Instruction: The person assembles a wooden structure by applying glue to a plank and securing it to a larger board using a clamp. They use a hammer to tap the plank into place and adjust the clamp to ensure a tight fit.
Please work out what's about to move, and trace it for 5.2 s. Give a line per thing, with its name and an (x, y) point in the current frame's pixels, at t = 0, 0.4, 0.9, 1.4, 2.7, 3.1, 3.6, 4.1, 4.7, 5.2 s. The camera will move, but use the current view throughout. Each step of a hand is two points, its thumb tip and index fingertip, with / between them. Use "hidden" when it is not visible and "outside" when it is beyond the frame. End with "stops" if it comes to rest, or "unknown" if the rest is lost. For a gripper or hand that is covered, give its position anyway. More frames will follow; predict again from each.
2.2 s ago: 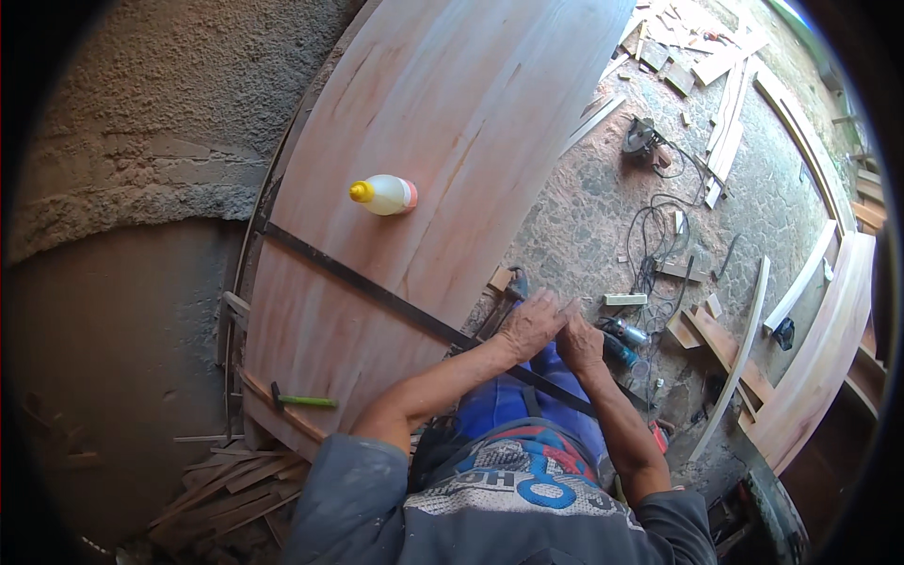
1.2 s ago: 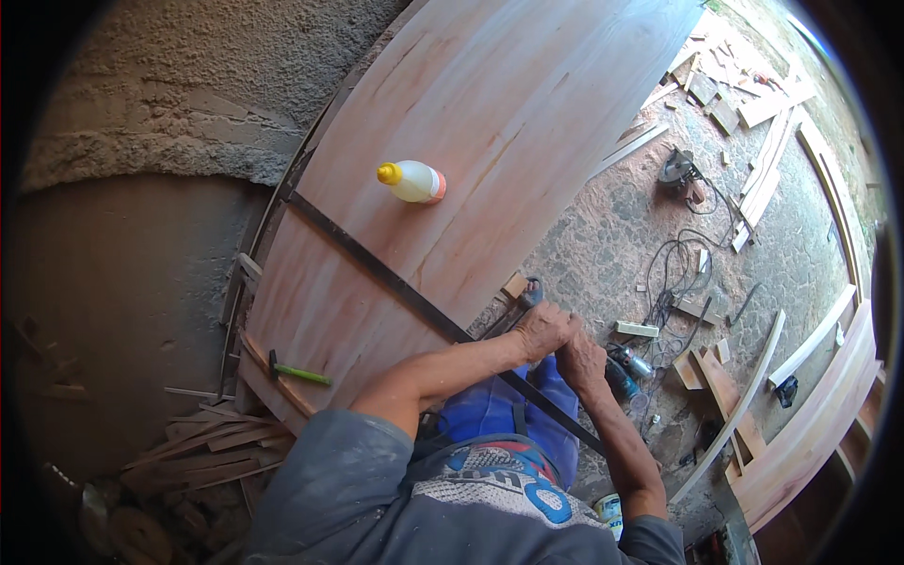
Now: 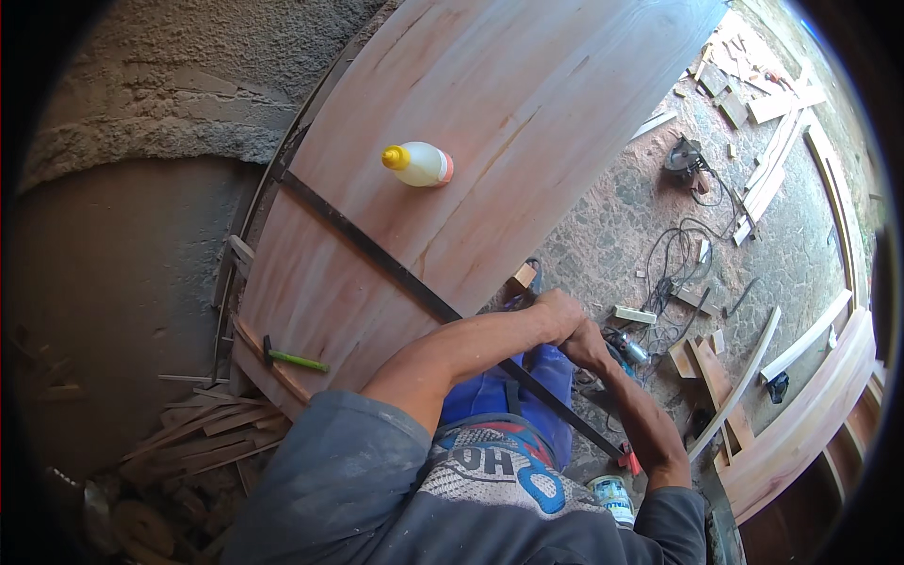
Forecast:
long metal bar clamp: (446, 314) (452, 319) (452, 314) (457, 315) (425, 296) stops
left hand: (557, 332)/(560, 324) (563, 324)/(569, 310) (556, 332)/(559, 325) (571, 324)/(570, 320) (342, 199)/(314, 198) (341, 200)/(313, 199) (340, 204)/(311, 202) (344, 203)/(316, 202) (342, 209)/(317, 201) (350, 266)/(318, 251)
right hand: (557, 338)/(559, 333) (560, 336)/(564, 331) (555, 336)/(556, 330) (567, 336)/(570, 338) (448, 290)/(429, 260) (468, 249)/(457, 225) (502, 192)/(511, 168) (563, 119)/(562, 94) (456, 280)/(463, 250) (410, 314)/(407, 274)

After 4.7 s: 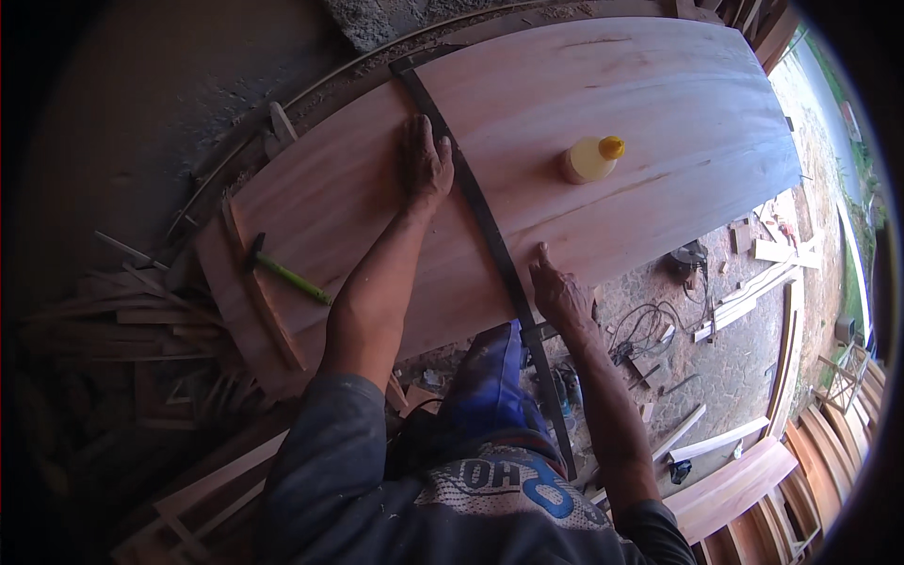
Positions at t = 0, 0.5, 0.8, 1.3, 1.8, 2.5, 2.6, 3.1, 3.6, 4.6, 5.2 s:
long metal bar clamp: (506, 264) (506, 264) (506, 264) (506, 264) (506, 264) (506, 264) (506, 264) (518, 273) (501, 248) (499, 247) (518, 292)
left hand: (446, 144)/(420, 120) (412, 203)/(382, 169) (415, 200)/(384, 167) (416, 198)/(389, 164) (396, 209)/(400, 180) (395, 215)/(400, 177) (389, 214)/(394, 177) (457, 208)/(451, 179) (557, 284)/(572, 249) (556, 277)/(565, 241) (591, 156)/(580, 121)
right hand: (532, 271)/(543, 248) (468, 282)/(483, 242) (449, 303)/(457, 266) (453, 326)/(461, 286) (368, 346)/(351, 313) (448, 306)/(479, 274) (437, 344)/(458, 310) (589, 365)/(617, 348) (585, 330)/(595, 327) (582, 355)/(599, 337) (560, 461)/(573, 455)

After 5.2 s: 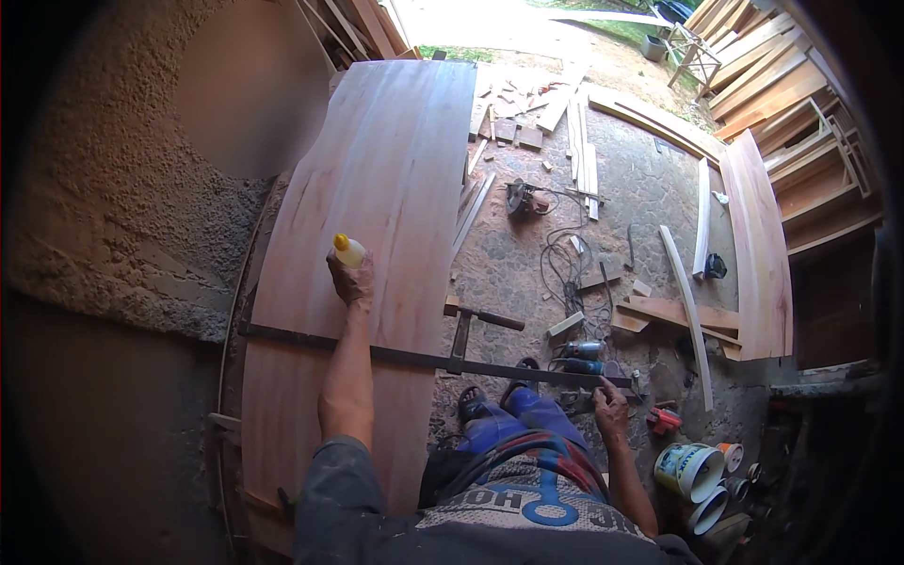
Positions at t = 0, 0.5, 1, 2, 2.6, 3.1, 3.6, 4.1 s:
glue bottle with yellow cap: (350, 257) (557, 350) (666, 417) (691, 500) (728, 453) (753, 442) (724, 436) (683, 403)
left hand: (369, 253)/(342, 248) (559, 369)/(544, 334) (657, 388)/(658, 360) unknown
right hand: (598, 391)/(602, 377) (552, 394)/(581, 355) (621, 419)/(657, 410) (677, 495)/(681, 501) (696, 458)/(718, 444) (722, 454)/(735, 442) (707, 415)/(720, 397) (664, 418)/(676, 391)

